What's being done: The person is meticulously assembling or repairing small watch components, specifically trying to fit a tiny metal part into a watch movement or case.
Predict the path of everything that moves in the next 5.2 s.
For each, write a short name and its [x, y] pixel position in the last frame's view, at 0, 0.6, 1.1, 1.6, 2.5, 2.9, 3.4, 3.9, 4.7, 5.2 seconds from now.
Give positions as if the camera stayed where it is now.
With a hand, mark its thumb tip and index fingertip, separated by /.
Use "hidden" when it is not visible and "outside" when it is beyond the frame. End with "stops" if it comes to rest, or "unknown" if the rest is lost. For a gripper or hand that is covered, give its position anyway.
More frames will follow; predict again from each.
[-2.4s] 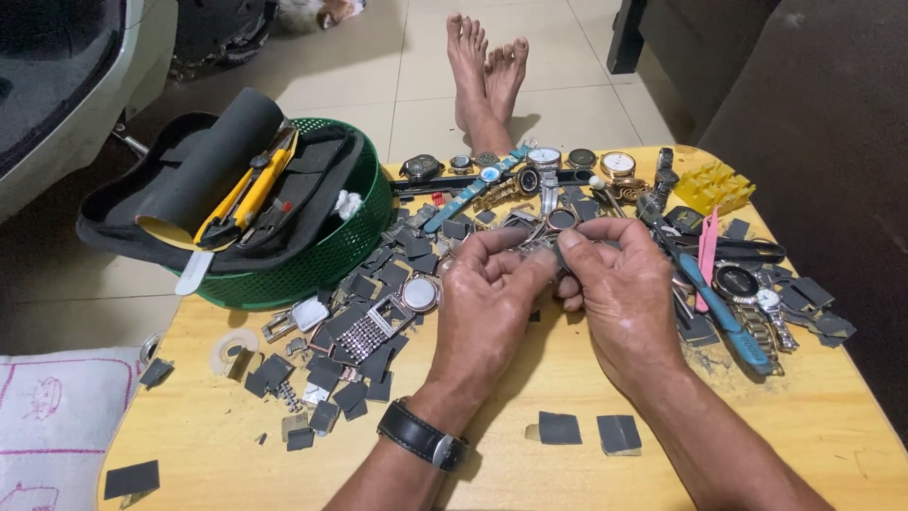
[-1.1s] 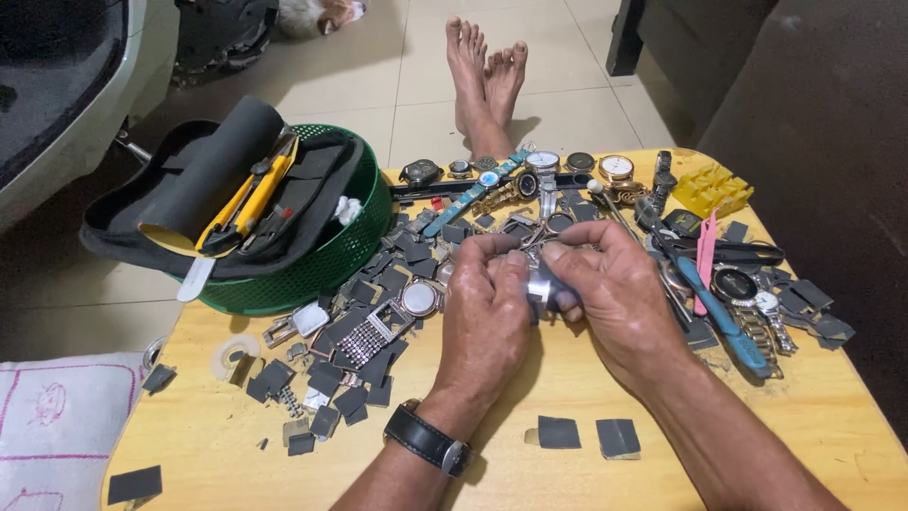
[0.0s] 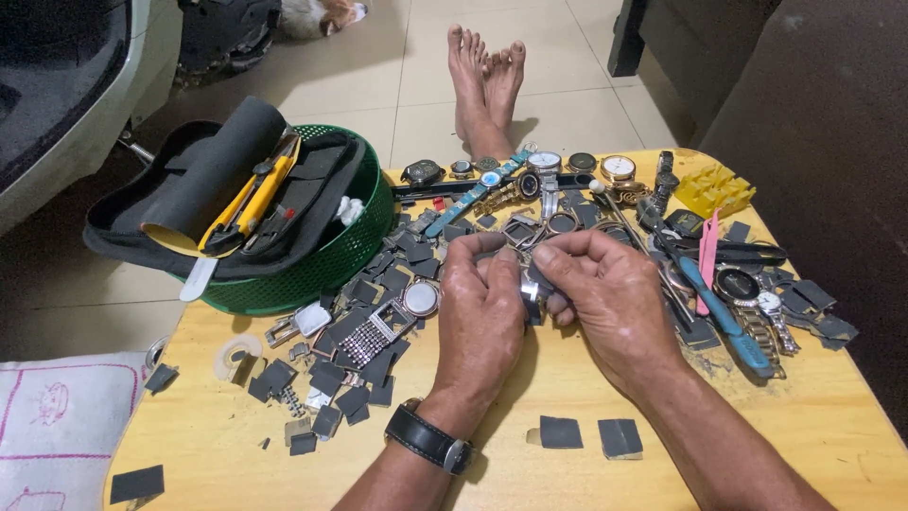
silver metal watch case: [531, 290] [541, 288] [528, 287] [520, 279] [519, 279] [527, 284] [528, 283] [524, 274] [543, 273] [543, 280]
left hand: [499, 256]/[500, 240] [512, 261]/[519, 241] [500, 256]/[501, 239] [497, 255]/[496, 243] [494, 254]/[493, 241] [500, 253]/[501, 240] [496, 254]/[499, 239] [498, 252]/[503, 241] [525, 255]/[532, 253] [522, 252]/[518, 244]
right hand: [542, 250]/[549, 249] [545, 249]/[558, 242] [533, 264]/[547, 246] [537, 259]/[551, 251] [544, 265]/[542, 258] [544, 252]/[546, 245] [542, 257]/[544, 252] [541, 261]/[540, 249] [553, 239]/[564, 233] [546, 242]/[549, 237]

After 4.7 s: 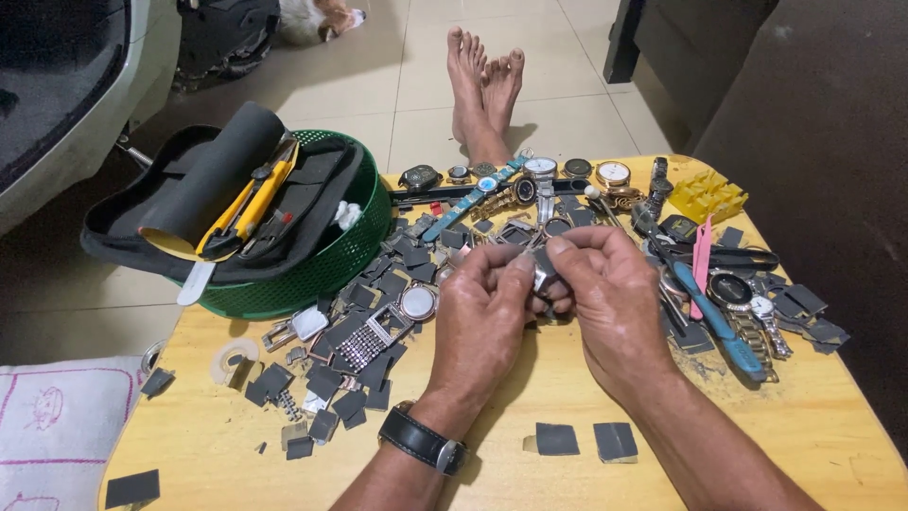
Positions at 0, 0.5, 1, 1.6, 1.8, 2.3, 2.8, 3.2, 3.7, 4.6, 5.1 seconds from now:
silver metal watch case: [541, 277] [540, 284] [533, 272] [534, 259] [530, 276] [529, 276] [529, 272] [531, 273] [519, 270] [524, 268] [529, 270]
left hand: [523, 259]/[530, 257] [519, 256]/[516, 247] [521, 257]/[515, 241] [526, 259]/[519, 244] [515, 261]/[519, 244] [510, 273]/[515, 245] [524, 273]/[522, 243] [524, 274]/[518, 248] [496, 263]/[494, 240] [506, 260]/[506, 245] [511, 270]/[509, 250]
right hand: [551, 243]/[562, 237] [544, 246]/[547, 241] [534, 257]/[544, 251] [545, 244]/[555, 237] [535, 254]/[543, 247] [547, 254]/[553, 250] [543, 263]/[545, 255] [545, 262]/[547, 254] [549, 255]/[551, 252] stops

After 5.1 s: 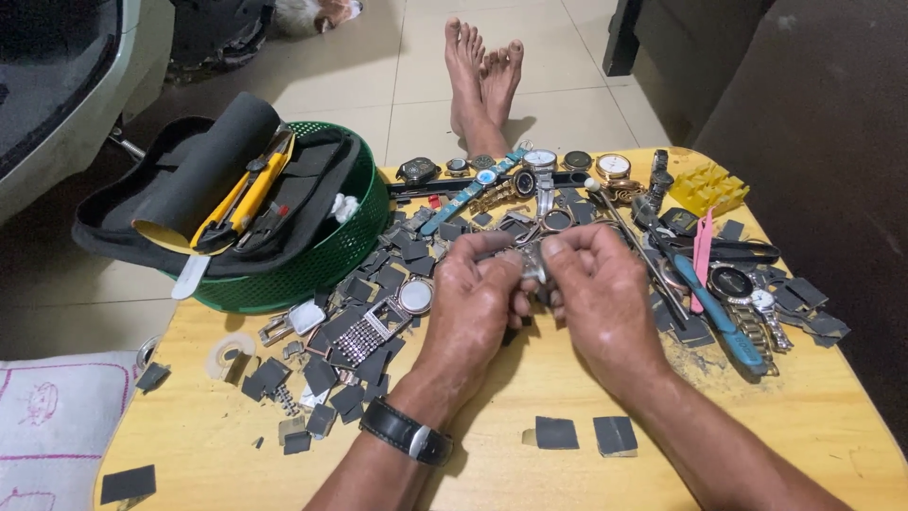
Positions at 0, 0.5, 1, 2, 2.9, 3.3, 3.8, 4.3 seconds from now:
silver metal watch case: [529, 264] [525, 269] [517, 269] [535, 279] [539, 289] [531, 281] [535, 285] [538, 280]
small dark sandpaper piece: [542, 260] [535, 264] [530, 279] [537, 267] [539, 269] [538, 267] [538, 266] [540, 258]
left hand: [511, 264]/[509, 244] [506, 264]/[506, 239] [494, 254]/[496, 235] [515, 263]/[515, 240] [520, 269]/[521, 243] [508, 265]/[511, 239] [516, 268]/[514, 240] [519, 269]/[512, 233]
right hand: [550, 245]/[547, 246] [547, 251]/[544, 251] [533, 258]/[535, 255] [539, 254]/[543, 247] [537, 256]/[545, 245] [538, 257]/[544, 247] [548, 252]/[549, 248] [548, 245]/[558, 235]

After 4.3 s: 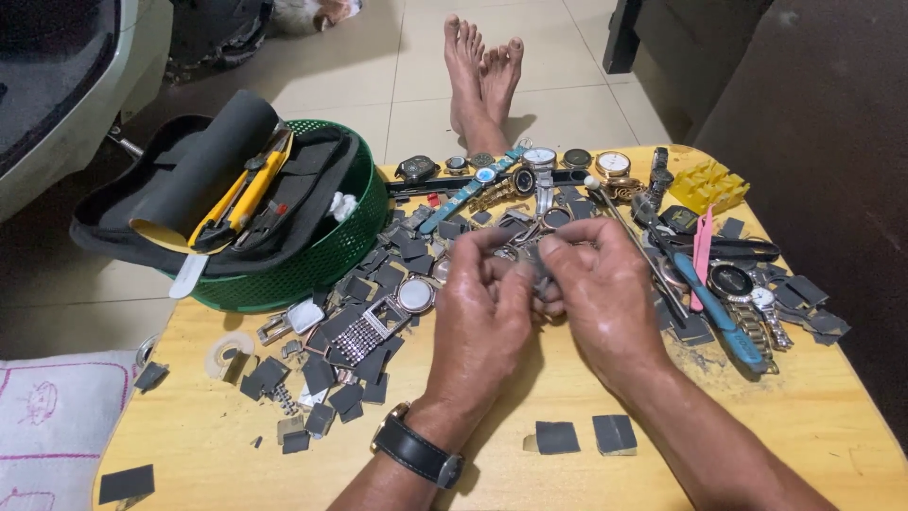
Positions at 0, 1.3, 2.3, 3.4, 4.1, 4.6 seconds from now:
silver metal watch case: [536, 278] [533, 273] [525, 267] [520, 266] [511, 259] [534, 278]
small dark sandpaper piece: [538, 257] [543, 265] [534, 271] [530, 271] [528, 273] [540, 264]
left hand: [517, 268]/[510, 231] [517, 261]/[523, 259] [511, 267]/[522, 256] [501, 269]/[511, 248] [486, 260]/[490, 235] [517, 272]/[514, 244]
right hand: [546, 244]/[556, 233] [549, 254]/[556, 240] [532, 255]/[528, 249] [531, 259]/[525, 258] [534, 259]/[527, 262] [545, 249]/[540, 237]

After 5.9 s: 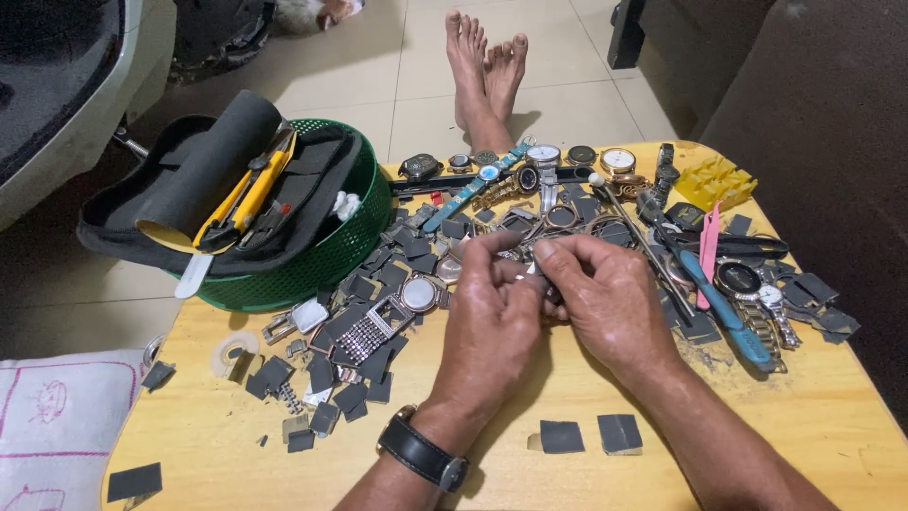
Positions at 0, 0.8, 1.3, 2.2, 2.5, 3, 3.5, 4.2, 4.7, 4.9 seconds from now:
small dark sandpaper piece: [543, 270] [536, 267] [530, 268] [538, 258] [543, 255] [551, 247] [546, 255] [550, 258] [548, 257] [539, 261]
left hand: [529, 286]/[521, 235] [519, 282]/[508, 240] [524, 291]/[515, 241] [523, 281]/[518, 237] [514, 276]/[506, 237] [534, 278]/[528, 251] [533, 273]/[518, 234] [516, 270]/[516, 243] [508, 265]/[508, 245] [508, 264]/[508, 246]
right hand: [541, 250]/[532, 266] [537, 253]/[530, 260] [531, 256]/[525, 261] [541, 251]/[532, 258] [544, 245]/[542, 239] [552, 241]/[550, 231] [543, 246]/[550, 235] stops

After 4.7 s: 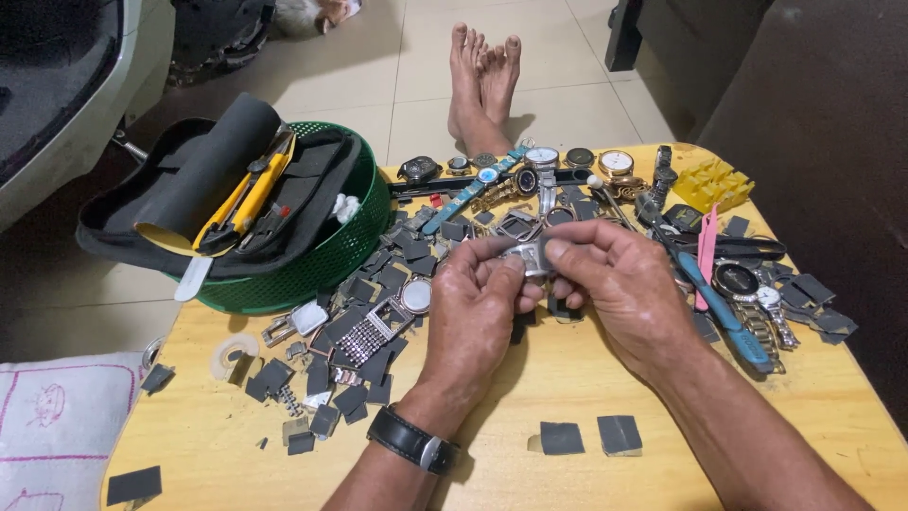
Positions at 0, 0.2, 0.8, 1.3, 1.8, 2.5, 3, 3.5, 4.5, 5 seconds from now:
silver metal watch case: [528, 258] [524, 258] [524, 262] [524, 262] [528, 263] [535, 268] [535, 264] [541, 269] [543, 278] [527, 267]
left hand: [508, 264]/[508, 244] [508, 263]/[508, 245] [519, 271]/[520, 252] [511, 265]/[511, 250] [515, 267]/[519, 249] [519, 271]/[523, 253] [526, 264]/[514, 248] [523, 266]/[533, 252] [528, 271]/[522, 249] [508, 259]/[504, 241]
right hand: [548, 248]/[548, 233] [543, 257]/[547, 237] [537, 256]/[539, 242] [542, 255]/[547, 243] [547, 253]/[557, 233] [551, 248]/[563, 229] [557, 245]/[565, 230] [553, 246]/[568, 229] [542, 247]/[553, 233] [541, 263]/[550, 233]

